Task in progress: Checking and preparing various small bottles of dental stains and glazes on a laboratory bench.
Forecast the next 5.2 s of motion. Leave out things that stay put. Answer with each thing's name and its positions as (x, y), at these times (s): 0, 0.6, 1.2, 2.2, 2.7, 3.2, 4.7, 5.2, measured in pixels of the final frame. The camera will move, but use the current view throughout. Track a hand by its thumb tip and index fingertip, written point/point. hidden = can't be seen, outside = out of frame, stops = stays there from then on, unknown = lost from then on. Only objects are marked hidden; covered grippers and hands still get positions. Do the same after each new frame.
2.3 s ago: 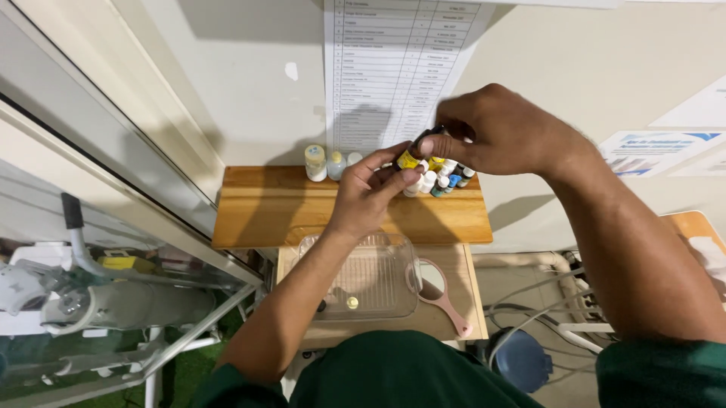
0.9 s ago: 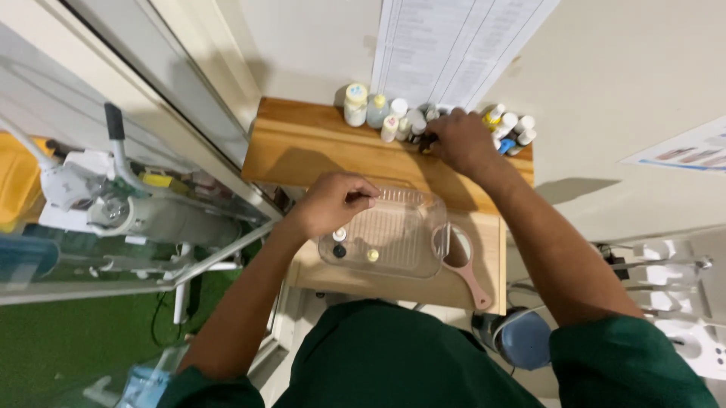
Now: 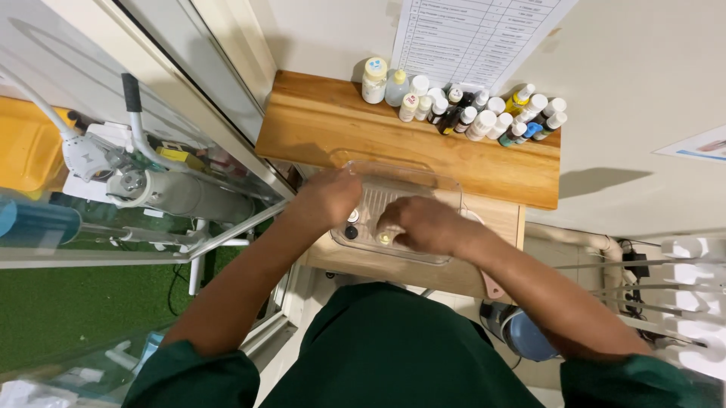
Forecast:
small clear bottle with pale yellow cap: (386, 239) (387, 232) (494, 88) (563, 19) outside outside outside outside
brown dropper bottle with pink label: (353, 216) (362, 216) (461, 99) (418, 201) (427, 198) stops
left hand: (350, 199)/(346, 201) (364, 201)/(364, 198) (452, 112)/(460, 88) (408, 210)/(425, 188) (531, 56)/outside (540, 26)/outside (548, 37)/(538, 3) (525, 3)/outside
right hand: (394, 241)/(379, 226) (396, 240)/(380, 230) (500, 102)/(494, 70) (566, 36)/(567, 0) (573, 4)/outside outside outside outside

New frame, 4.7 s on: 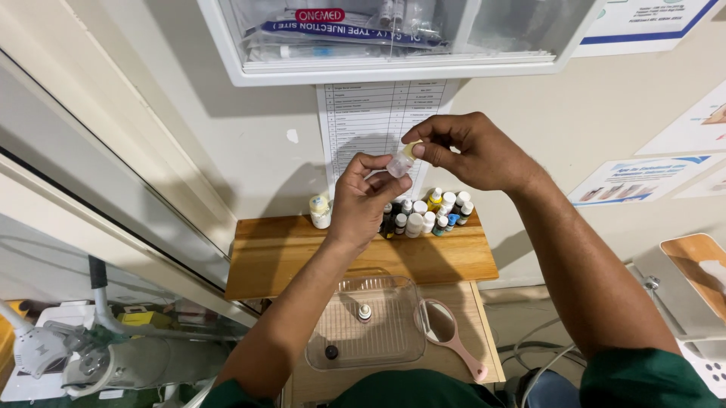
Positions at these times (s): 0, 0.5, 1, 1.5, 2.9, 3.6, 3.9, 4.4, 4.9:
small clear bottle with pale yellow cap: (404, 160) (406, 158) (409, 160) (407, 160) (406, 158) (405, 159) (406, 160) (404, 165) (386, 238)
left hand: (405, 182)/(392, 165) (384, 167)/(395, 161) (397, 178)/(395, 162) (400, 180)/(389, 160) (398, 178)/(391, 159) (397, 178)/(392, 158) (395, 179)/(391, 158) (388, 177)/(391, 162) (342, 242)/(344, 231)
right hand: (416, 151)/(406, 143) (421, 151)/(409, 143) (417, 152)/(405, 141) (418, 153)/(404, 142) (422, 153)/(404, 141) (426, 154)/(405, 142) (427, 156)/(404, 142) (415, 161)/(402, 148) (392, 240)/(388, 229)

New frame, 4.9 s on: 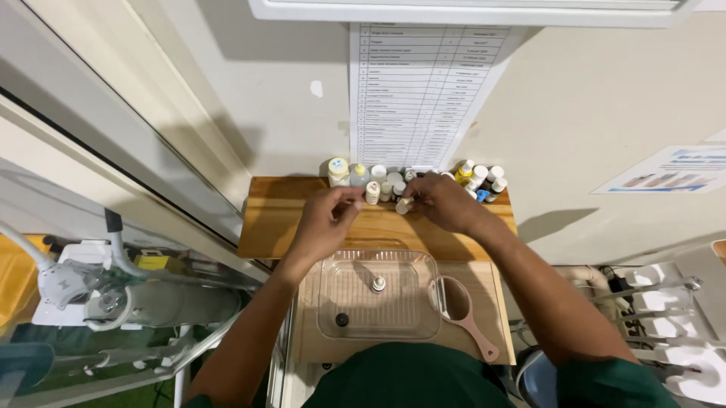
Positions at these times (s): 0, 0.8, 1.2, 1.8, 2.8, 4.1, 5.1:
small clear bottle with pale yellow cap: (404, 205) (391, 212) (391, 212) (390, 210) (390, 210) hidden hidden
brown dropper bottle with pink label: (378, 284) (378, 284) (378, 284) (378, 284) (369, 291) (442, 180) (445, 176)
white jar with pale yellow lid: (338, 173) (332, 178) (331, 182) (347, 192) (329, 181) (342, 180) (342, 180)
left hand: (358, 206)/(361, 194) (341, 190)/(325, 164) (340, 189)/(325, 169) (356, 203)/(343, 185) (340, 190)/(322, 170) (425, 202)/(430, 182) (423, 194)/(436, 180)
right hand: (411, 207)/(407, 196) (393, 217)/(390, 208) (397, 218)/(390, 205) (407, 238)/(409, 232) (380, 310)/(365, 290) (449, 172)/(439, 148) (454, 161)/(442, 141)

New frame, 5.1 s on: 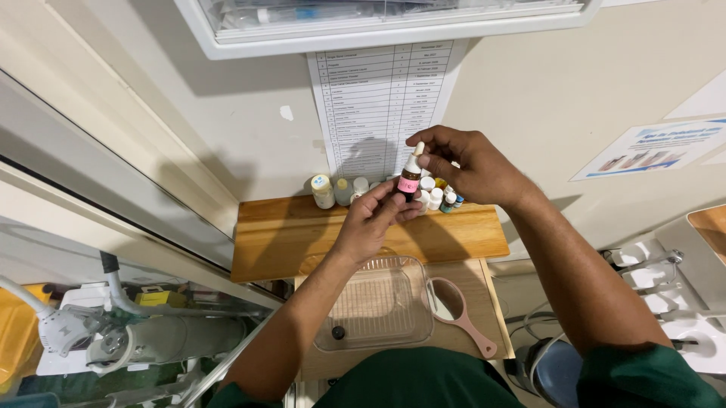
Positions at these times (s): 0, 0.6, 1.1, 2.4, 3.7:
right hand: (422, 161)/(409, 144) (424, 160)/(412, 142) (419, 149)/(414, 152) (419, 146)/(434, 159) (415, 163)/(405, 163)

